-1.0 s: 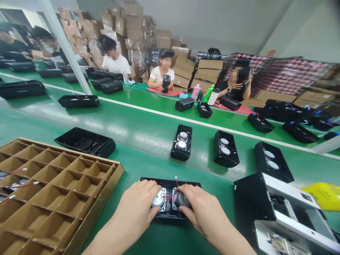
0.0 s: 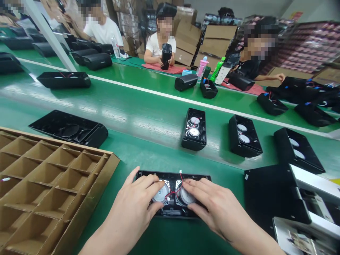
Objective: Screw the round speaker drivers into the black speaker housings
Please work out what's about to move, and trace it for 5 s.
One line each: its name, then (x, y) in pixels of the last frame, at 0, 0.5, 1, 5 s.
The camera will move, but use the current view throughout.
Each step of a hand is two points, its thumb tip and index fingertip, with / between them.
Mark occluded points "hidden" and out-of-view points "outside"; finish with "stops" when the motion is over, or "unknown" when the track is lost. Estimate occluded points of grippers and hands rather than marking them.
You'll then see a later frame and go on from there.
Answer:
round silver speaker driver: (185, 193) (185, 193) (185, 193) (215, 249)
left hand: (154, 197)/(165, 185) (154, 194)/(165, 186) (154, 194)/(165, 185) outside/(221, 231)

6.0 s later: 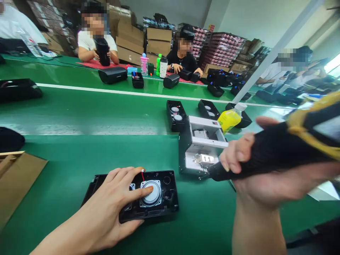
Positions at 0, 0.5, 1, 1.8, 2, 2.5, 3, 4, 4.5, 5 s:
black electric screwdriver with yellow bands: (287, 145) (206, 123) (185, 130) (175, 137) (173, 141) (324, 134) (309, 138) (215, 137) (157, 137) (155, 136)
left hand: (132, 209)/(151, 189) (137, 211)/(153, 192) (138, 211)/(152, 191) (137, 209)/(152, 191) (135, 208)/(153, 189) (132, 208)/(152, 190) (138, 214)/(157, 194) (120, 223)/(152, 201) (136, 224)/(152, 199) (135, 224)/(150, 196)

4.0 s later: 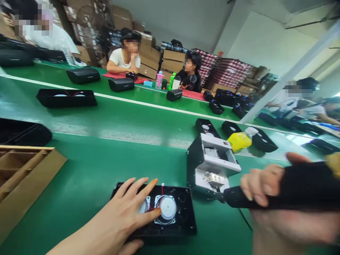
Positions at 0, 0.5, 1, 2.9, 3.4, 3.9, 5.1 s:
black electric screwdriver with yellow bands: (241, 164) (196, 158) (184, 153) hidden hidden (325, 172) (245, 158)
left hand: (128, 234)/(161, 214) (144, 237)/(162, 212) (144, 237)/(161, 209) (126, 223)/(144, 194) (132, 219)/(143, 198) (133, 214)/(141, 196) (135, 215)/(144, 195)

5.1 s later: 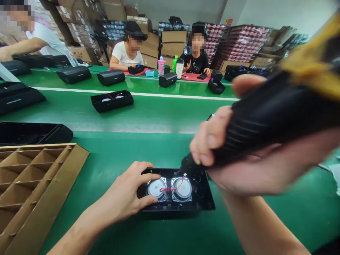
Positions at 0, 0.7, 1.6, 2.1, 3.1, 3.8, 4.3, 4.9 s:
black electric screwdriver with yellow bands: (276, 110) (185, 127) (177, 133) (171, 135) outside (238, 125) (164, 124) (155, 132)
left hand: (155, 194)/(160, 178) (157, 195)/(160, 178) (156, 195)/(159, 178) (155, 193)/(159, 178) (160, 196)/(165, 179) (157, 188)/(148, 164) (162, 196)/(154, 172) (161, 194)/(154, 177)

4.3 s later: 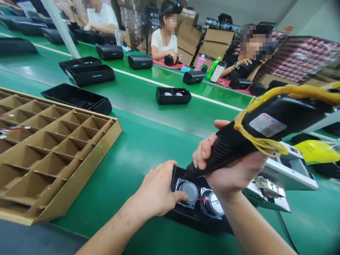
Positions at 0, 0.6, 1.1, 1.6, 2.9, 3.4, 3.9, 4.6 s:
black electric screwdriver with yellow bands: (255, 131) (231, 136) (221, 147) (326, 141) outside hidden outside outside
left hand: (185, 196)/(179, 169) (185, 194)/(179, 175) (182, 194)/(176, 177) (178, 192)/(176, 174) (196, 210)/(220, 204) (196, 213)/(221, 203) (203, 220)/(221, 205) (205, 221)/(218, 207)
right hand: (284, 141)/(216, 124) (251, 144)/(201, 131) (240, 162)/(193, 146) outside/(259, 123) unknown

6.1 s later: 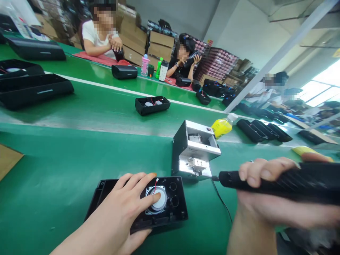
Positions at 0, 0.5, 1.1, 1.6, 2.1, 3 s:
black electric screwdriver with yellow bands: (303, 182) (293, 157) (283, 168) (230, 218) (192, 201) hidden
left hand: (141, 220)/(160, 200) (139, 218)/(159, 199) (134, 227)/(159, 197) (138, 231)/(153, 198) stops
right hand: outside/(300, 153) (325, 178)/(252, 143) outside/(252, 144) (243, 213)/(239, 177) (216, 231)/(183, 174) unknown

